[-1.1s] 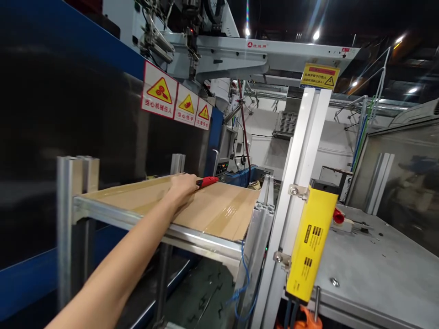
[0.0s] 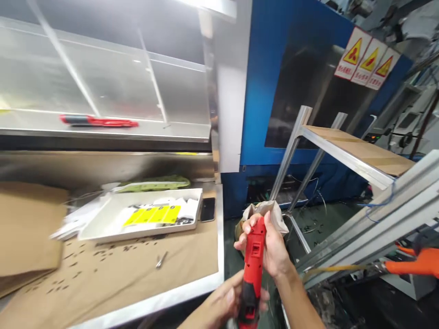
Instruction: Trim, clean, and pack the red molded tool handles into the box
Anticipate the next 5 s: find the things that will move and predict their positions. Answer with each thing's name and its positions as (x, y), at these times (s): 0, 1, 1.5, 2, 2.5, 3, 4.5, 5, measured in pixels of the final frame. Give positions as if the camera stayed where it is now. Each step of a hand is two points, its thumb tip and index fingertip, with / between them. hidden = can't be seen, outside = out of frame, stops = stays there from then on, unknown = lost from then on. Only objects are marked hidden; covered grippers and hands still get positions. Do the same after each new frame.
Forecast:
red tool handle with black grip: (253, 271) (78, 252) (57, 254) (40, 269) (76, 237) (63, 239) (103, 250) (105, 250)
metal nail clippers: (161, 260) (161, 260) (161, 260) (161, 260) (161, 260) (161, 260) (69, 273) (90, 276)
left hand: (233, 291)/(259, 276) (98, 256)/(113, 244) (78, 257)/(97, 243) (77, 269)/(71, 255) (67, 238)/(95, 226) (43, 237)/(79, 231) (84, 244)/(114, 243) (90, 245)/(119, 240)
right hand: (268, 212)/(251, 226) (112, 248)/(116, 254) (88, 247)/(96, 257) (85, 241)/(85, 250) (115, 228)/(117, 238) (149, 270)/(157, 260) (64, 270)/(59, 266) (78, 281)/(83, 270)

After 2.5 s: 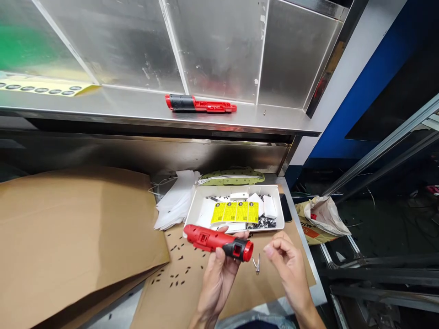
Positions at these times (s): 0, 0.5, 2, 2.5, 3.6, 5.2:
red tool handle with black grip: (218, 242) (206, 242) (254, 262) (256, 263) (260, 264) (259, 263)
metal nail clippers: (257, 264) (257, 264) (268, 310) (273, 306) hidden (277, 308)
left hand: (218, 246)/(222, 225) (195, 243)/(211, 231) (244, 259)/(246, 248) (246, 259)/(253, 246) (249, 257)/(260, 248) (250, 258)/(259, 246)
right hand: (267, 241)/(263, 250) (254, 264)/(256, 254) (270, 310)/(274, 312) (275, 317)/(284, 309) unknown

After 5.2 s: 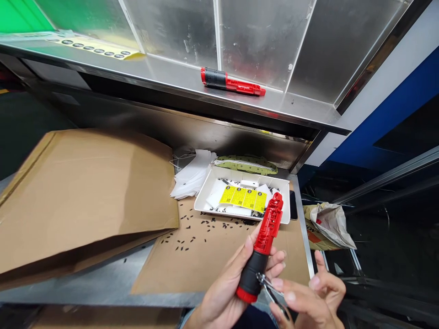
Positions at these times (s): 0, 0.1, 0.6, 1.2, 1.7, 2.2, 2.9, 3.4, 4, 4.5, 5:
red tool handle with black grip: (262, 248) (262, 247) (263, 248) (263, 248) (265, 248) (266, 249) (267, 249) (266, 247) (208, 242) (223, 241) (241, 239)
metal nail clippers: (274, 293) (273, 293) (275, 287) (283, 288) (289, 290) (279, 284) (281, 289) (281, 283) (253, 248) stops
white cleaning sponge: hidden hidden hidden hidden hidden hidden hidden hidden (276, 198) (278, 192) (261, 217)
left hand: (254, 240)/(264, 232) (253, 239)/(263, 230) (253, 238)/(262, 234) (254, 237)/(263, 231) (256, 238)/(266, 231) (255, 236)/(273, 233) (259, 237)/(268, 229) (258, 237)/(269, 230) (213, 244)/(207, 229) unknown
right hand: (273, 295)/(279, 305) (278, 289)/(282, 301) (273, 299)/(285, 298) (281, 303)/(295, 301) (294, 293)/(298, 306) (283, 295)/(291, 298) (288, 294)/(292, 303) (288, 293)/(296, 302) (255, 237)/(256, 230) (279, 191)/(279, 196) (261, 231)/(260, 207)

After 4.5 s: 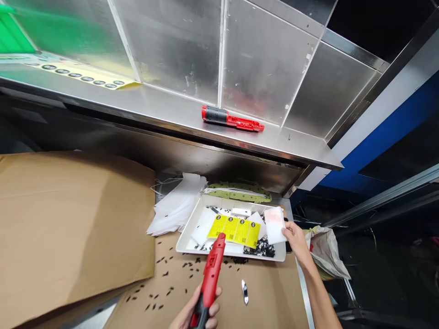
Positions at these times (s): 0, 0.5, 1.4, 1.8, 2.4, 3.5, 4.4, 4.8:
red tool handle with black grip: (216, 304) (241, 304) (235, 311) (240, 300) (239, 298) (239, 295) (241, 290) (240, 297)
white cleaning sponge: (275, 225) (262, 267) (270, 277) (254, 324) (278, 256) (252, 291) (243, 293) (266, 242)
right hand: (277, 225)/(277, 230) (263, 288)/(261, 255) (270, 318)/(251, 294) outside/(251, 311) (279, 294)/(261, 279) (264, 308)/(246, 289) (257, 296)/(240, 277) (259, 284)/(245, 262)

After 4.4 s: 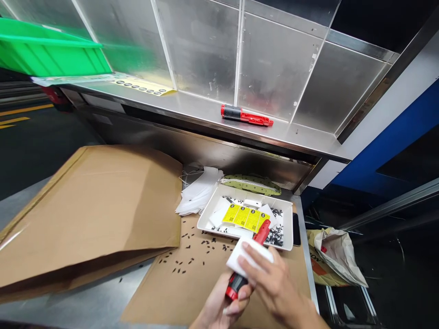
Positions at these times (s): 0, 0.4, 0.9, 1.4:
white cleaning sponge: (248, 259) (270, 221) (270, 233) (269, 258)
left hand: (238, 262)/(247, 280) (242, 258)/(245, 284) (249, 270)/(256, 271) (250, 284)/(254, 259)
right hand: (260, 262)/(246, 244) (262, 252)/(251, 232) (267, 263)/(254, 242) (275, 278)/(258, 261)

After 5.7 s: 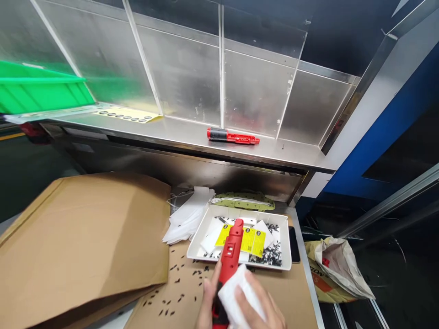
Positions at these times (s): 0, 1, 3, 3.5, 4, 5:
red tool handle with black grip: (228, 272) (229, 262) hidden outside outside outside
white cleaning sponge: (241, 296) (242, 282) hidden (291, 244) stops
left hand: (216, 274)/(230, 258) (219, 262)/(232, 254) unknown
right hand: (246, 296)/(241, 267) (242, 286)/(235, 263) unknown

